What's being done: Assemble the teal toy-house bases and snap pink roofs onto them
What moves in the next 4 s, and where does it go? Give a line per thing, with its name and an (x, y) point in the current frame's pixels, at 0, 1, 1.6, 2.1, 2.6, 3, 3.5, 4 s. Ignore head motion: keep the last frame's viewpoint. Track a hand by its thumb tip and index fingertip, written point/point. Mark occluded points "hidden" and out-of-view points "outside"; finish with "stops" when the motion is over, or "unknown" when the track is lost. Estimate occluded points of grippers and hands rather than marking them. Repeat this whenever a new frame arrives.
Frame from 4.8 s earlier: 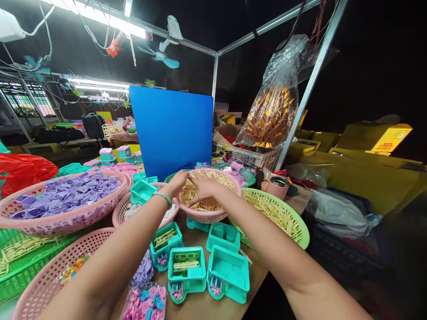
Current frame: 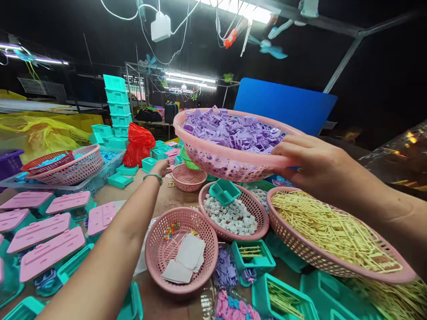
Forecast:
pink basket of purple pieces: (237, 142) (164, 180) (150, 180) (158, 195) stops
bright green basket: (189, 159) hidden (196, 165) stops
left hand: (170, 152)/(170, 153) (127, 170)/(128, 169) (118, 169)/(116, 168) (123, 218)/(126, 206) outside outside outside unknown
right hand: (274, 163)/(277, 169) (182, 198)/(177, 197) (167, 199)/(162, 196) (171, 236)/(160, 216) outside outside outside unknown

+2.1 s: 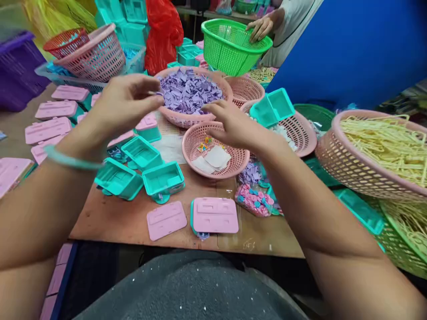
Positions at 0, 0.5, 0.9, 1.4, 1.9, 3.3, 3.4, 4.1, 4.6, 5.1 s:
teal toy house with pink roof: (214, 217) (210, 224) (220, 245) (219, 234) (138, 260) outside outside outside stops
teal toy house with pink roof: (48, 149) (48, 149) (48, 149) (48, 149) (48, 149) hidden hidden (23, 163) stops
teal toy-house base: (119, 180) (119, 180) (119, 180) (119, 180) (119, 180) (119, 180) (119, 180) (119, 180) (110, 194) (215, 243)
left hand: (161, 105)/(162, 94) (203, 214)/(208, 194) (211, 261)/(205, 197) (215, 264)/(209, 206) (142, 296)/(94, 245) outside outside (98, 188)/(71, 161) (83, 207)/(91, 176) (205, 260)/(206, 224)
right hand: (207, 135)/(196, 115) (214, 233)/(204, 202) (230, 257)/(222, 210) (228, 252)/(227, 217) unknown

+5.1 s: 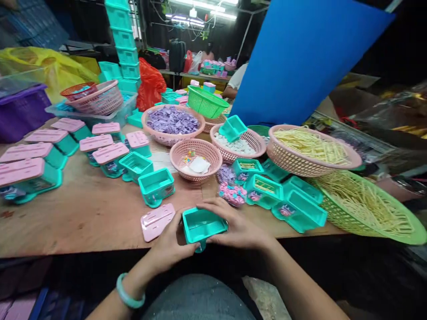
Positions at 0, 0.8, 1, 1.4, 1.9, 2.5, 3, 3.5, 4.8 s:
teal toy-house base: (204, 226) hidden hidden hidden hidden (201, 207) (201, 207) (202, 205) (199, 201)
small purple door piece: hidden hidden hidden hidden hidden (192, 120) (231, 221) (232, 216) (204, 209)
small purple door piece: hidden hidden hidden hidden hidden (176, 110) (179, 171) (183, 235) (183, 235)
left hand: (196, 239)/(194, 210) (167, 123)/(165, 120) (155, 119)/(152, 116) (166, 119)/(164, 115) (174, 127)/(173, 126) (176, 110)/(183, 114) (177, 204)/(186, 191) (196, 215)/(192, 187) (197, 209)/(187, 194)
right hand: (204, 237)/(192, 204) (181, 130)/(178, 130) (172, 121)/(175, 119) (167, 112)/(170, 112) (187, 117)/(189, 117) (187, 122)/(185, 120) (230, 224)/(230, 213) (231, 221)/(232, 213) (202, 216)/(207, 207)

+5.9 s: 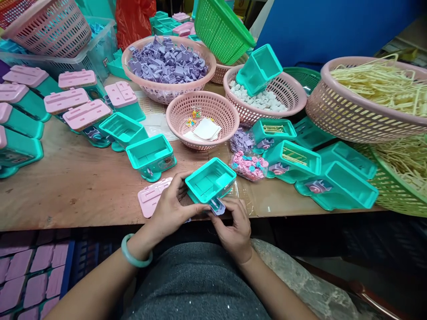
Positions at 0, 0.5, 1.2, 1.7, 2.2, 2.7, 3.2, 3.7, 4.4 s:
teal toy-house base: (211, 182) (212, 185) (214, 188) (211, 185) (203, 178) (200, 178) (201, 182) (190, 178) (190, 177)
small purple door piece: (217, 206) (214, 206) (216, 212) (209, 206) (200, 195) (194, 180) (199, 189) (187, 182) (188, 179)
left hand: (210, 207)/(196, 177) (215, 219)/(198, 174) (208, 211)/(199, 173) (207, 208)/(199, 167) (200, 198)/(192, 157) (199, 187)/(185, 160) (196, 180)/(187, 165) (182, 175)/(178, 165) (180, 175)/(177, 166)
right hand: (211, 209)/(216, 203) (213, 211)/(212, 205) (218, 207)/(215, 195) (212, 203)/(212, 189) (208, 192)/(208, 173) (199, 181)/(208, 156) (256, 165)/(249, 165) (237, 189)/(230, 189) (216, 192)/(215, 196)

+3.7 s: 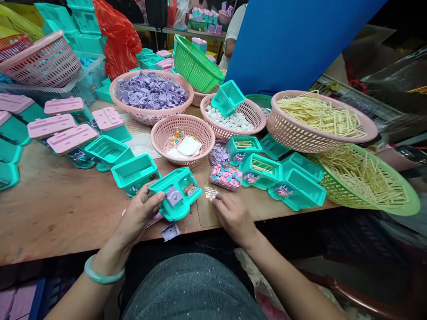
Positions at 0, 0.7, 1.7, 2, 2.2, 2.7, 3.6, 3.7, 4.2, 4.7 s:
teal toy-house base: (175, 193) (175, 192) (183, 194) (183, 194) (184, 194) (194, 201) (196, 198) (194, 200) (191, 192) (188, 193)
flat pink roof: (155, 217) (155, 217) (155, 217) (155, 217) (155, 217) (155, 217) (155, 217) (155, 217) (155, 217) (137, 211)
small purple door piece: (173, 197) (174, 194) (191, 202) (191, 202) (193, 203) (188, 220) (189, 212) (187, 203) (187, 210) (185, 211)
small purple door piece: (170, 232) (170, 232) (170, 232) (170, 232) (170, 232) (170, 232) (170, 232) (170, 232) (170, 232) (159, 233)
tiny pink decoration: hidden hidden (195, 204) (194, 203) (192, 206) (191, 210) (189, 217) (188, 208) hidden hidden
left hand: (167, 191)/(164, 181) (164, 191)/(163, 182) (183, 199)/(171, 184) (182, 200)/(171, 185) (186, 204)/(175, 187) (183, 223)/(185, 183) (191, 222)/(183, 177) (189, 211)/(182, 178) (175, 214)/(173, 178) (133, 225)/(132, 207)
right hand: (218, 200)/(212, 201) (200, 204)/(200, 209) (199, 204)/(196, 206) (199, 205)/(195, 206) (199, 209)/(191, 207) (204, 213)/(210, 185) (207, 212)/(210, 173) (211, 212)/(212, 174) (207, 206)/(203, 196) (168, 237)/(158, 235)

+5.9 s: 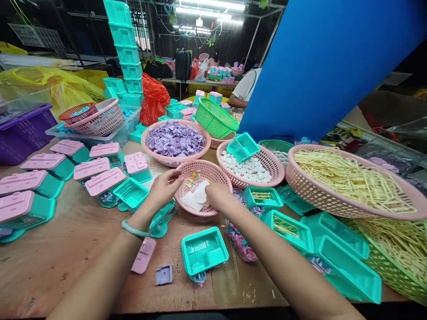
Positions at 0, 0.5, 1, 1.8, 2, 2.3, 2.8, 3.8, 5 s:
small sticker sheet: hidden hidden (197, 185) (174, 174) (175, 176) (211, 194) (243, 201) (315, 218) (381, 265)
pale yellow accessory frame: hidden hidden hidden hidden hidden hidden hidden (346, 209) (388, 262)
left hand: (187, 178)/(187, 172) (192, 181)/(194, 174) (199, 191)/(201, 176) (177, 177)/(179, 169) (177, 180)/(176, 165) (221, 194)/(221, 191) unknown
right hand: (204, 197)/(207, 191) (208, 196)/(207, 192) (204, 186)/(206, 190) (196, 182)/(197, 178) (202, 177)/(202, 177) (217, 203)/(220, 195) (287, 229)/(281, 225) (394, 237)/(382, 228) outside

